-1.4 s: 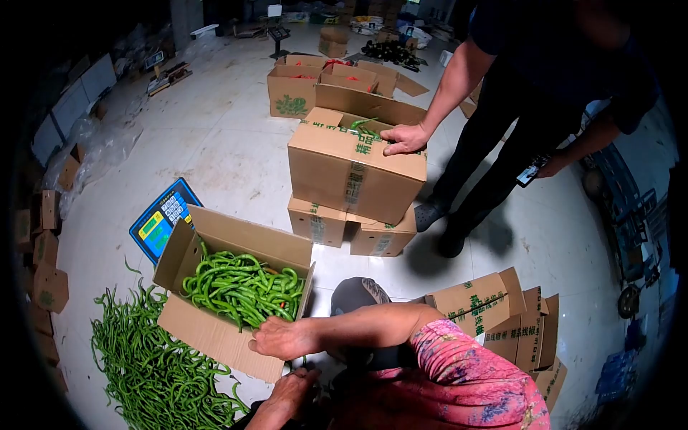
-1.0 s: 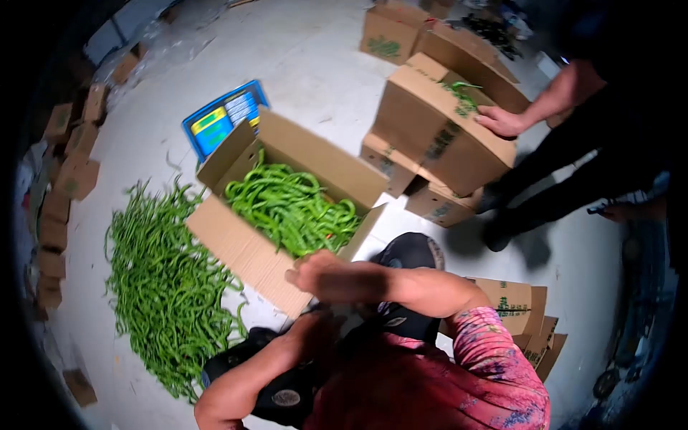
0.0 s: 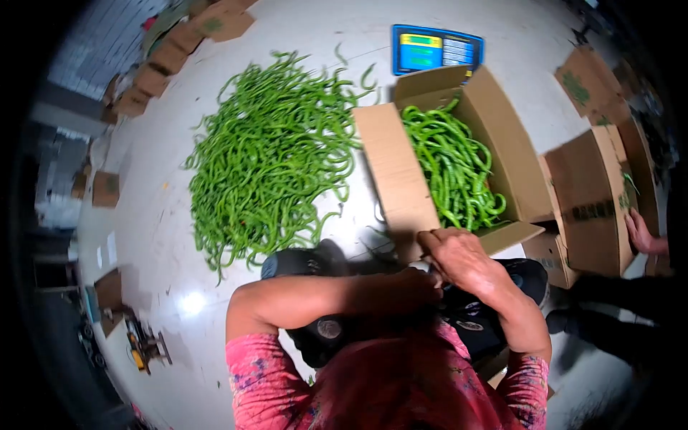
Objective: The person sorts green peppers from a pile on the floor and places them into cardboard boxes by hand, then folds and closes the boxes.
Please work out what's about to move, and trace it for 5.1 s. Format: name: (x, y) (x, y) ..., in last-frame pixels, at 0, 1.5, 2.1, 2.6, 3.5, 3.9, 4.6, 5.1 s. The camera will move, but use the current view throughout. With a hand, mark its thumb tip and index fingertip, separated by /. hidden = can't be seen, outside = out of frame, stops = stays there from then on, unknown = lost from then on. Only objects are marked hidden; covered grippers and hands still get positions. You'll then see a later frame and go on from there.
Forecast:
left hand: (426, 304)/(440, 290) (309, 174)/(291, 148) (351, 172)/(346, 152) (369, 179)/(365, 160) (409, 192)/(412, 176) (408, 207)/(415, 189) (382, 192)/(386, 171) (296, 278)/(297, 275)
right hand: (434, 255)/(431, 243) (441, 272)/(432, 251) (426, 270)/(427, 260) (431, 279)/(428, 267) (414, 276)/(413, 267) (411, 284)/(412, 275) (418, 289)/(423, 281) (378, 308)/(373, 295)

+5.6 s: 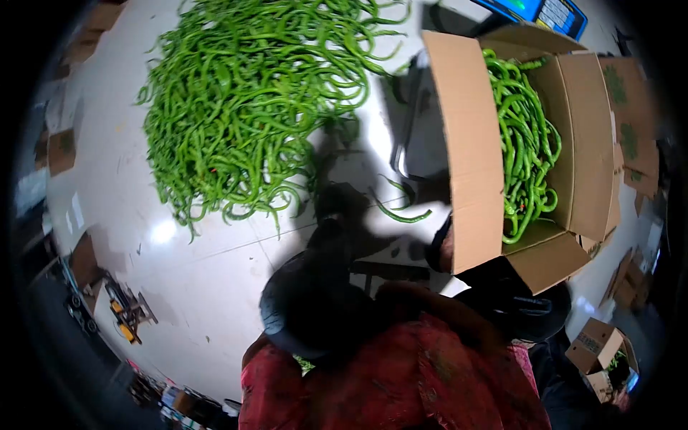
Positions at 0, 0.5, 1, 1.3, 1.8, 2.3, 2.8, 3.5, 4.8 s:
cardboard box filled with green peppers: (518, 150) (518, 150) (518, 150) (523, 150) (525, 149) (514, 144) (485, 154) (465, 147) (433, 123)
left hand: (296, 293)/(297, 289) (296, 256)/(298, 253) (262, 222)/(271, 211) (351, 306)/(363, 268) (494, 274)/(514, 261) (489, 247)/(491, 245) (446, 241)/(459, 241) (484, 289)/(490, 268) (494, 230)/(487, 203)
right hand: (379, 303)/(376, 296) (338, 299)/(338, 291) (468, 338)/(477, 321) (530, 293)/(530, 282) (513, 301)/(518, 286) (535, 288)/(546, 270) (540, 231)/(572, 216) (504, 230)/(505, 206) (516, 245)/(500, 241)

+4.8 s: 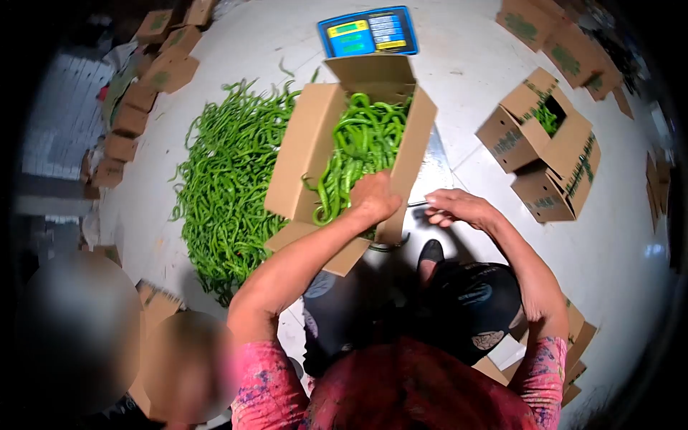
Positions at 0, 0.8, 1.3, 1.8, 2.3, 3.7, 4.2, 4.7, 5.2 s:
cardboard box filled with green peppers: (355, 161) (308, 213) (234, 303) (250, 377) (261, 372) (259, 368) (263, 386) (263, 386) hidden
empty cardboard box with green print: (559, 322) (559, 322) (559, 322) (559, 322) (559, 322) (559, 322) (559, 322) (547, 329) (541, 325)
left hand: (399, 196)/(389, 183) (316, 254)/(307, 247) (233, 339)/(227, 327) (247, 405)/(247, 398) (240, 390)/(240, 386) (279, 400)/(274, 395) (296, 401)/(295, 402) (291, 373)/(290, 371) (282, 313)/(284, 301)
right hand: (429, 197)/(426, 206) (451, 195)/(445, 196) (443, 195)/(441, 198) (435, 197)/(434, 195) (427, 205)/(430, 200) (434, 214)/(435, 207) (458, 216)/(462, 204) (525, 291)/(529, 283) (550, 318)/(554, 321)

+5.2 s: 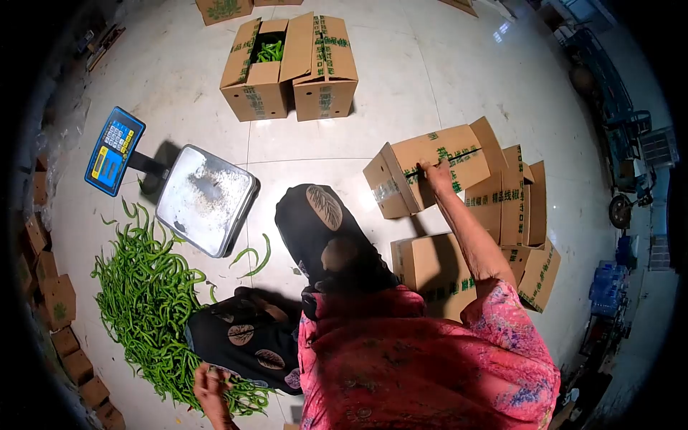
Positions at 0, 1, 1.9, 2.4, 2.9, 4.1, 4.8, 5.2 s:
empty cardboard box with green print: (432, 170) (375, 132) (152, 206) (167, 216) (171, 214) (170, 196) stops
thin curved green pepper: (245, 254) (245, 254) (245, 254) (245, 254) (245, 254) (245, 254) (226, 275) (215, 289)
left hand: (213, 372)/(212, 364) (362, 166)/(297, 126) (147, 234)/(150, 221) (155, 258)/(144, 265) (161, 233)/(157, 236) (280, 346)/(278, 343) (250, 263)/(249, 268) (225, 304)/(221, 301)
right hand: (424, 159)/(433, 155) (336, 139)/(340, 137) (205, 190)/(209, 160) (212, 151)/(225, 140) (193, 164)/(199, 156) (207, 256)/(187, 261) (270, 312)/(265, 309) (286, 312)/(279, 311)

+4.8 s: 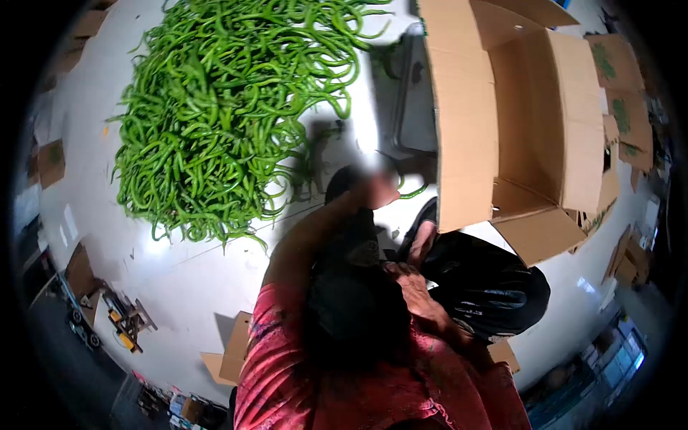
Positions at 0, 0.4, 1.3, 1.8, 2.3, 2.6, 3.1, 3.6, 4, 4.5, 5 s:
thin curved green pepper: (361, 190) (356, 177) (240, 280) (279, 289) stops
handful of long green peppers: hidden hidden hidden hidden (166, 163) (174, 174) (188, 199) (150, 283) (260, 346) (297, 229) (349, 250)
left hand: (397, 187)/(390, 187) (349, 192)/(349, 184) (246, 297)/(245, 287) (225, 284)/(228, 283) (169, 179)/(139, 163) (190, 198)/(177, 177) (197, 245)/(182, 209) (143, 334)/(117, 257) (293, 385)/(226, 343) (281, 311)/(272, 248) (342, 296)/(332, 262)
right hand: (385, 279)/(380, 266) (392, 296)/(385, 283) (375, 274)/(371, 265) (371, 270)/(368, 265) (370, 271)/(366, 263) (364, 276)/(360, 264) (380, 281)/(367, 261) (333, 303)/(326, 275) (287, 410)/(233, 360) (360, 241)/(328, 203) (354, 285)/(319, 243)

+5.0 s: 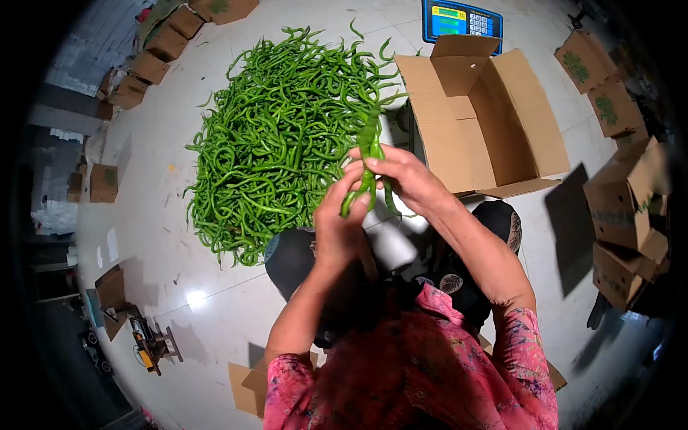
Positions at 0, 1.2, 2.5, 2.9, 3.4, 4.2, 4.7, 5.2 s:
handful of long green peppers: (368, 161) (361, 174) (346, 130) (306, 147) (346, 190) hidden hidden hidden
long curved green pepper: hidden (397, 182) (421, 174) (496, 137) (434, 145) hidden hidden hidden
left hand: (367, 198)/(360, 170) (322, 153)/(339, 148) (345, 120)/(345, 123) (299, 120)/(305, 120) (350, 207)/(346, 195) (268, 173)/(269, 166) (260, 178)/(258, 170) (239, 186)/(237, 161)
right hand: (368, 156)/(354, 156) (370, 176)/(363, 175) (406, 137)/(390, 141) (501, 81)/(488, 82) (402, 196)/(398, 180) (382, 219)/(376, 203) (358, 215)/(349, 201) (373, 225)/(364, 212)

